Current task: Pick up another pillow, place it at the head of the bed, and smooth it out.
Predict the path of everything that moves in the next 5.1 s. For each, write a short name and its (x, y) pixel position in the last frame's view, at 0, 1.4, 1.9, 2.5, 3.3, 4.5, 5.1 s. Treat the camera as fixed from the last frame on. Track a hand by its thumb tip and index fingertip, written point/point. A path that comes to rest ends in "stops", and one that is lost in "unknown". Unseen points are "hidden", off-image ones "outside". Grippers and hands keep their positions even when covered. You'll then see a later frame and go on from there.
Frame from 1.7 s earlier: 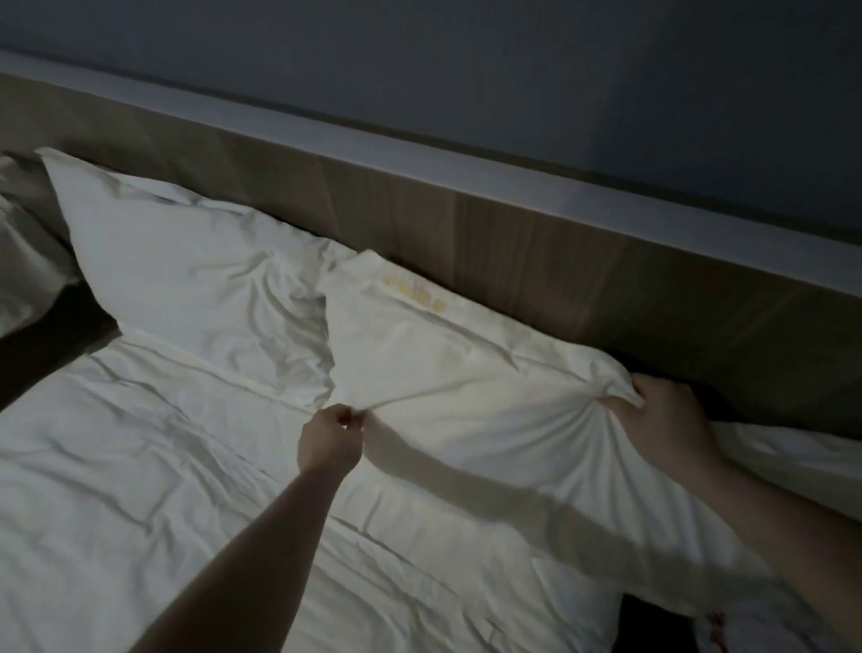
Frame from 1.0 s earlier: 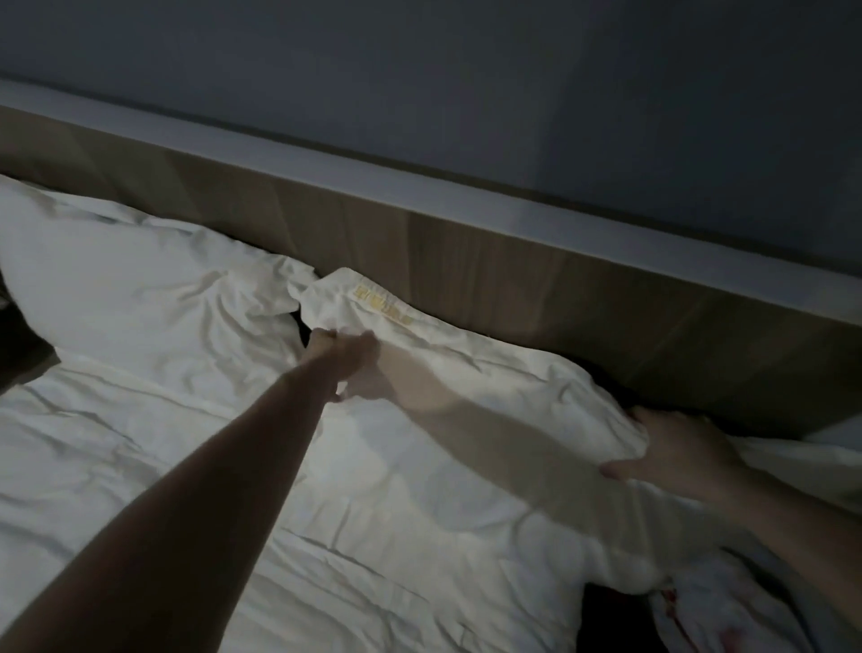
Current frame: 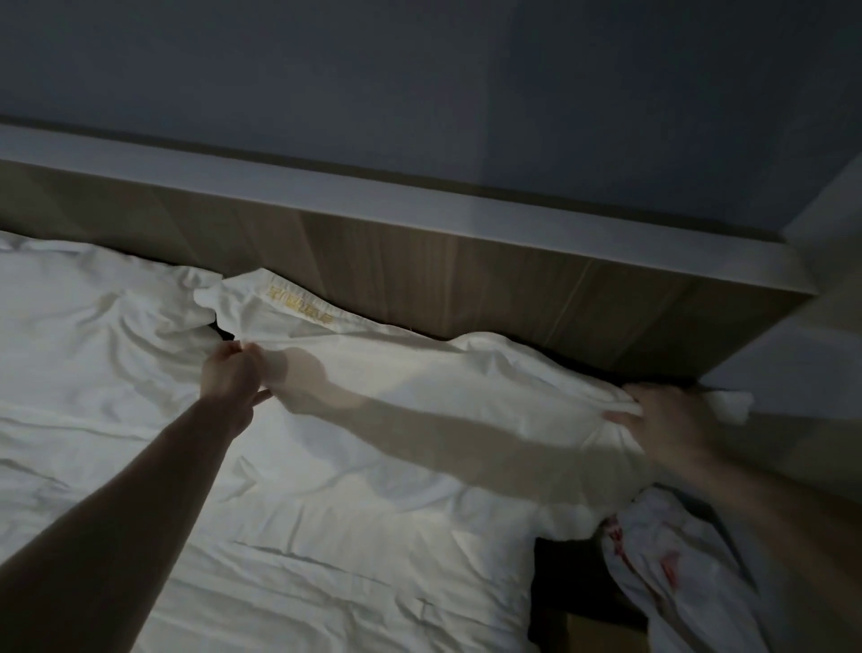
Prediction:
white pillow with gold lettering: (438, 417) (461, 430) (425, 432) (433, 423) (463, 430) (475, 500) (475, 500)
left hand: (257, 348)/(260, 350) (385, 378)/(395, 355) (296, 457)/(269, 455) (340, 469)/(349, 479) (291, 420)/(284, 417) unknown
right hand: (593, 411)/(621, 410) (543, 388)/(555, 385) (422, 402)/(437, 343) (418, 364)/(435, 364) (504, 401)/(525, 364) unknown

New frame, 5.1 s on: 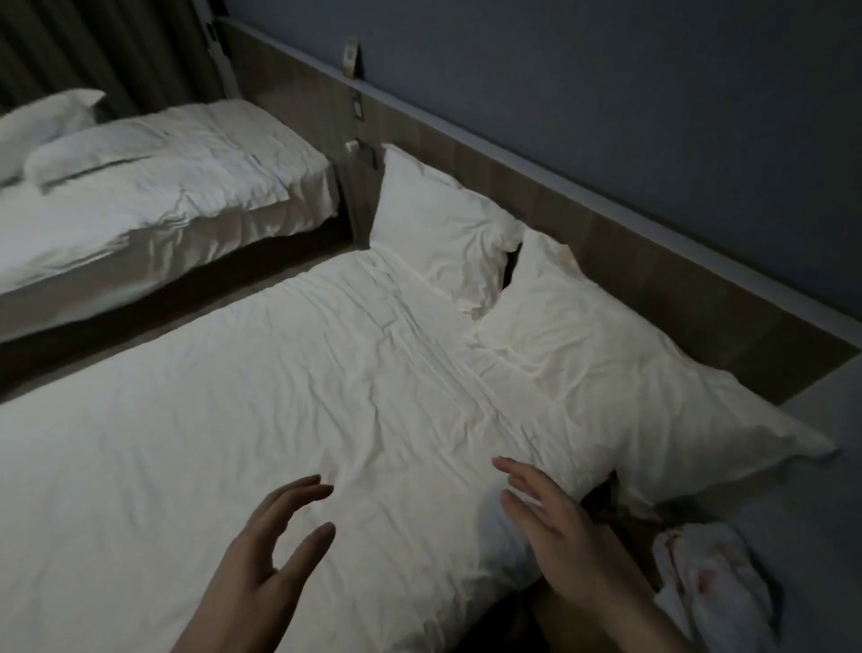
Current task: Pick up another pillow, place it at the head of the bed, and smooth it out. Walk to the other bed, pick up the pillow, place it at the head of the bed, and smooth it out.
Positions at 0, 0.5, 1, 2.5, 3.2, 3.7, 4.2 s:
left hand: (328, 534)/(336, 494) outside outside unknown
right hand: (501, 495)/(490, 462) outside outside unknown

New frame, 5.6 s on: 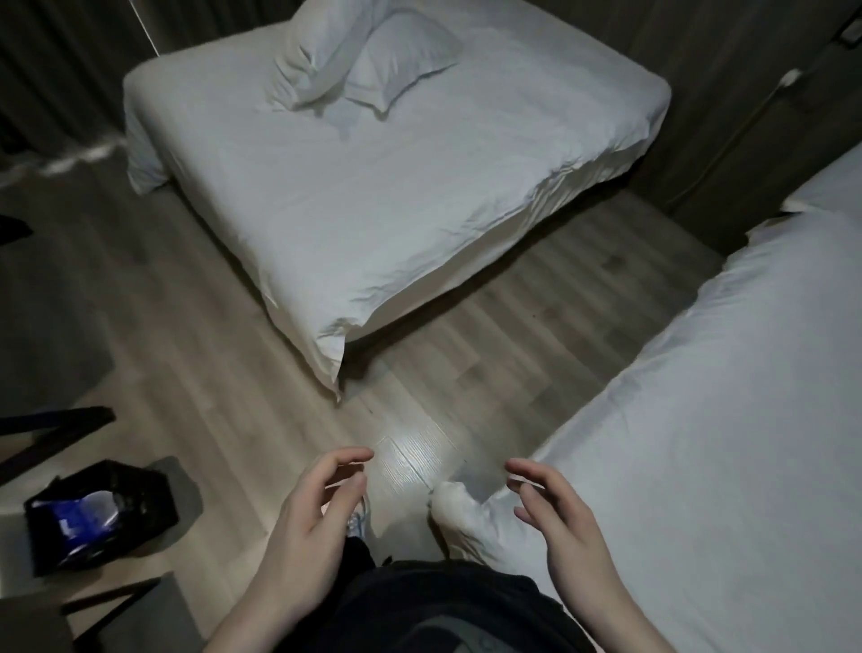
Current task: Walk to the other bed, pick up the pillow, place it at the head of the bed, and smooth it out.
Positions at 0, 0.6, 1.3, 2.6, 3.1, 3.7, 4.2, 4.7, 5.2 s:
white pillow with gold lettering: (321, 46) (321, 46) (321, 46) (321, 46) (336, 41) (345, 29) (415, 102) (457, 146) (461, 157)
left hand: (363, 472)/(377, 456) (382, 252)/(395, 252) (453, 111)/(463, 106) (413, 17)/(411, 19) (339, 61)/(309, 51) outside (488, 37)/(474, 38) (402, 39)/(389, 23) (413, 46)/(383, 47)
right hand: (520, 486)/(505, 465) (496, 314)/(489, 297) (542, 111)/(535, 127) (501, 14)/(495, 14) (437, 29)/(434, 29) outside (450, 40)/(452, 50) (507, 84)/(500, 92) (495, 87)/(502, 87)

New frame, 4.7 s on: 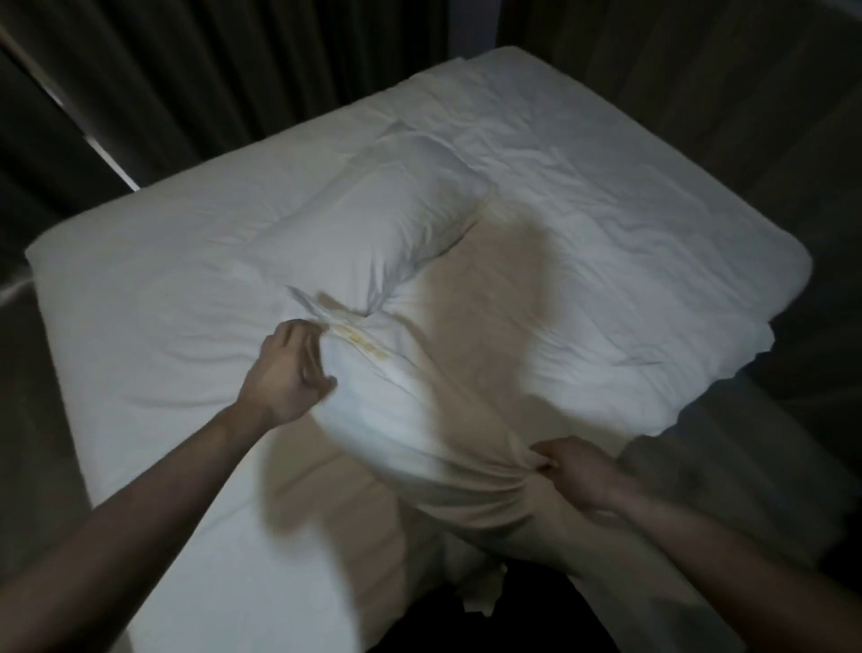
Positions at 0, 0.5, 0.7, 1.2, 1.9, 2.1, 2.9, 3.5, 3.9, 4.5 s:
white pillow with gold lettering: (451, 444) (462, 448) (453, 455) (471, 461) (612, 409) (685, 397) (777, 312) (797, 229) (794, 188) (786, 199)
left hand: (334, 382)/(318, 333) (360, 373)/(322, 333) (337, 394)/(321, 358) (333, 389)/(310, 372) (463, 302)/(442, 301) (555, 288)/(532, 286) (671, 196)/(669, 186) (728, 103)/(707, 95) (751, 60)/(735, 53) (787, 140)/(746, 135)
right hand: (534, 466)/(521, 457) (511, 463)/(527, 435) (523, 458)/(515, 450) (557, 486)/(577, 462) (815, 423)/(814, 432) outside outside outside outside outside

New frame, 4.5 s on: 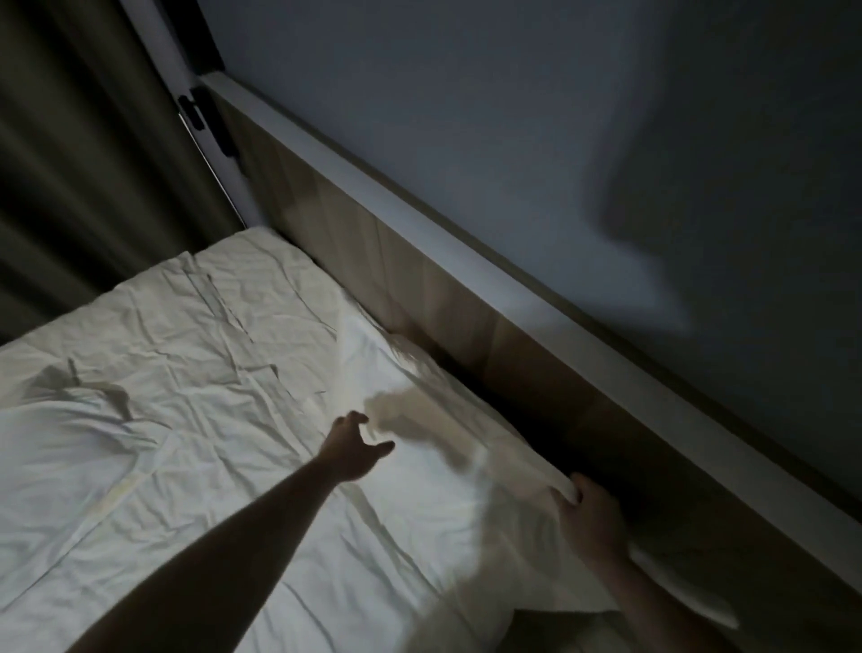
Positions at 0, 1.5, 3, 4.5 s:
white pillow with gold lettering: (465, 478) (492, 457) (513, 481) (478, 458)
left hand: (393, 446)/(362, 424) (444, 417)/(440, 435) (458, 394)/(429, 418) (391, 355)/(396, 361)
right hand: (551, 491)/(562, 488) (553, 494)/(585, 482) (559, 501)/(592, 469) (535, 465)/(528, 450)

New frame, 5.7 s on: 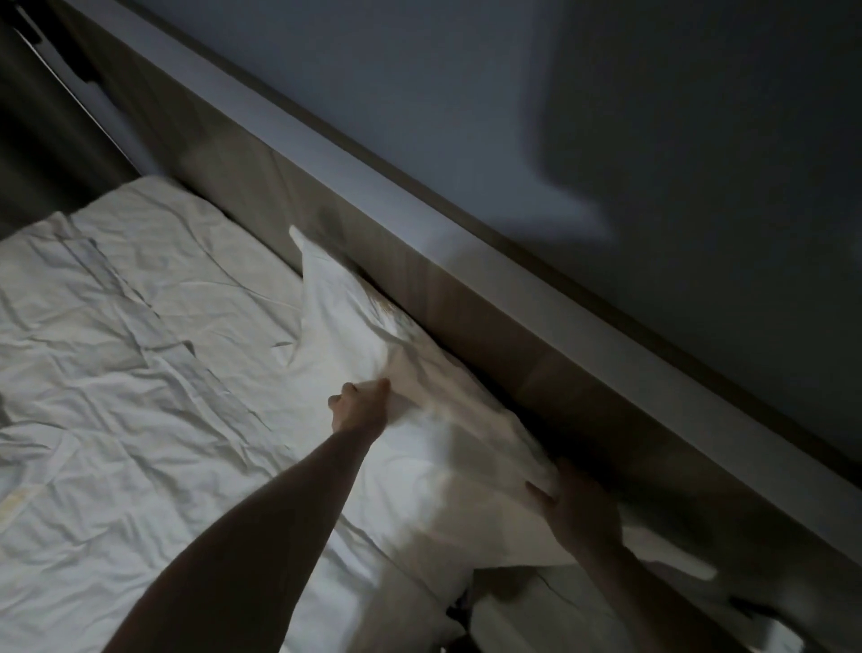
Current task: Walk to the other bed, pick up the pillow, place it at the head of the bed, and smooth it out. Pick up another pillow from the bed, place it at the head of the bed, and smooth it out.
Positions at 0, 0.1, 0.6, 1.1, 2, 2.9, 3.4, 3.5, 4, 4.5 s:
white pillow with gold lettering: (438, 438) (436, 436) (442, 439) (450, 440) (439, 394) stops
left hand: (383, 384)/(361, 388) (374, 382)/(363, 394) (367, 388)/(366, 405) (391, 467)/(375, 433) outside unknown
right hand: (525, 479)/(551, 465) (537, 482)/(559, 468) (551, 495)/(567, 484) (540, 530)/(573, 485) outside unknown

